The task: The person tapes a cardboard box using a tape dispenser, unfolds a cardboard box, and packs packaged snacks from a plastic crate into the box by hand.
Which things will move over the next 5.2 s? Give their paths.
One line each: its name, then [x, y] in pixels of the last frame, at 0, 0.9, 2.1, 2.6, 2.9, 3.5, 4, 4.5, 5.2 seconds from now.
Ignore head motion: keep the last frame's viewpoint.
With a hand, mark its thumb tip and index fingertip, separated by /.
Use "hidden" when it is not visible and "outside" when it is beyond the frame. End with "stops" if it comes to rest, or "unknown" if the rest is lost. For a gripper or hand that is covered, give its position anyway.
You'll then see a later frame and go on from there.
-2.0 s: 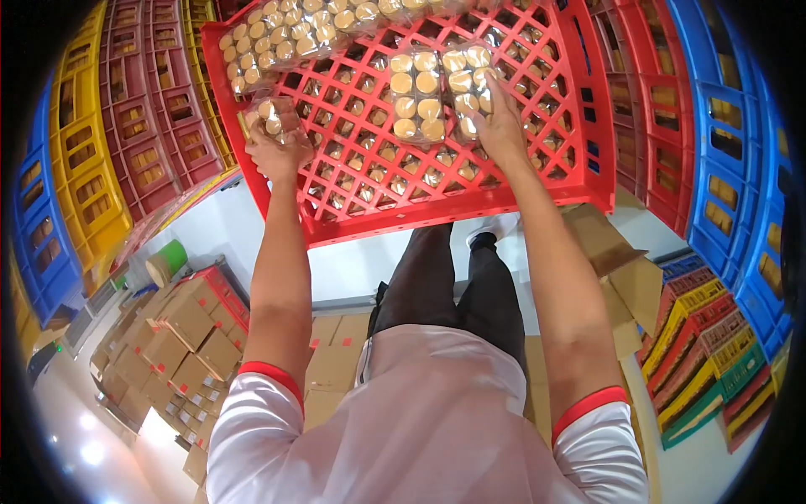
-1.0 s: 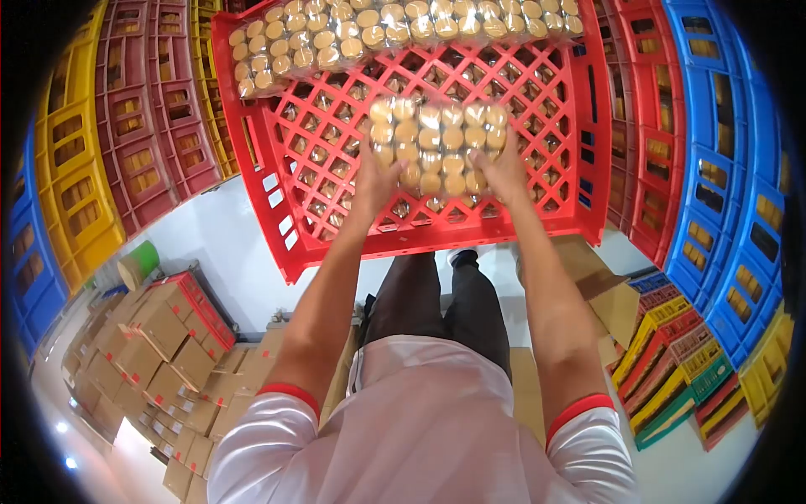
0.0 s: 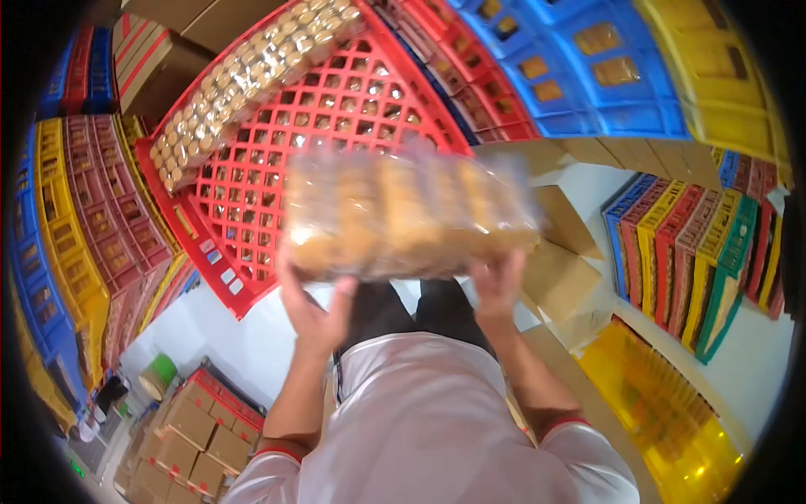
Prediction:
clear pack of round biscuits: [330, 214] [520, 227] hidden hidden hidden hidden hidden hidden hidden
clear pack of round biscuits: [409, 212] [540, 247] hidden hidden hidden hidden hidden hidden hidden
clear pack of round biscuits: [491, 208] [545, 259] hidden hidden hidden hidden hidden hidden hidden
open brown cardboard box: [552, 258] [552, 258] [534, 241] [483, 234] stops
clear pack of round biscuits: [306, 31] [306, 31] [306, 31] [306, 31] [306, 31] [363, 111] [337, 124] [278, 166] [301, 178]
left hand: [352, 276]/[294, 229] [530, 230]/[515, 208] [502, 218]/[494, 208] [336, 215]/[337, 204] [281, 232]/[283, 225] [328, 146]/[320, 137] [314, 133]/[309, 123] [275, 175]/[256, 174] [289, 190]/[275, 182]
right hand: [471, 265]/[492, 235] [540, 253]/[543, 247] [585, 275]/[589, 267] [381, 129]/[371, 95] [321, 71]/[304, 45] [366, 95]/[373, 104] [354, 120]/[356, 121] [288, 199]/[275, 172] [331, 57]/[326, 34]

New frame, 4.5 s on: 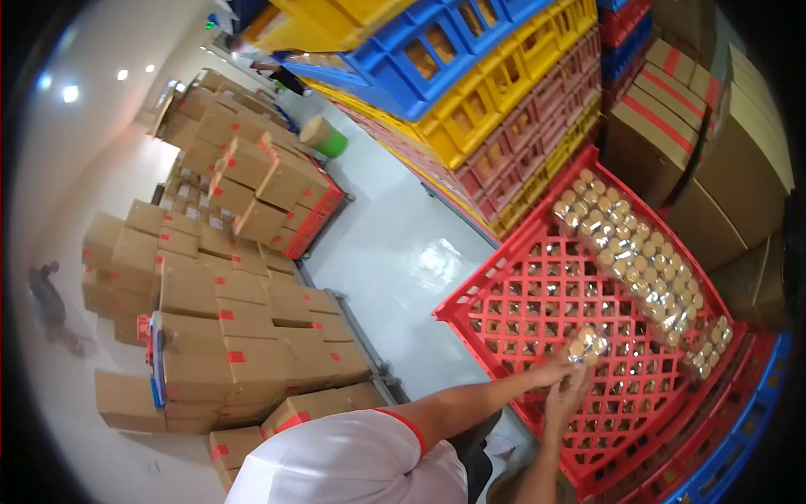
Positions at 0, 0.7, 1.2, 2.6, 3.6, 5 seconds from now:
clear pack of round biscuits: [586, 346] [572, 359] [583, 356] stops
clear pack of round biscuits: [710, 348] [710, 348] [703, 341] [607, 418] [597, 378] [597, 378]
clear pack of round biscuits: [675, 312] [675, 312] [675, 312] [675, 312] [675, 312] [617, 406]
left hand: [582, 361]/[579, 328] [565, 364]/[568, 339] [583, 372]/[595, 343] [612, 393]/[621, 393] [566, 402]/[591, 384] [621, 374]/[622, 392]
right hand: [561, 378]/[585, 361] [673, 380]/[692, 367] [679, 358]/[705, 355] [640, 438]/[636, 421] [651, 356]/[668, 341] [612, 421]/[614, 410]

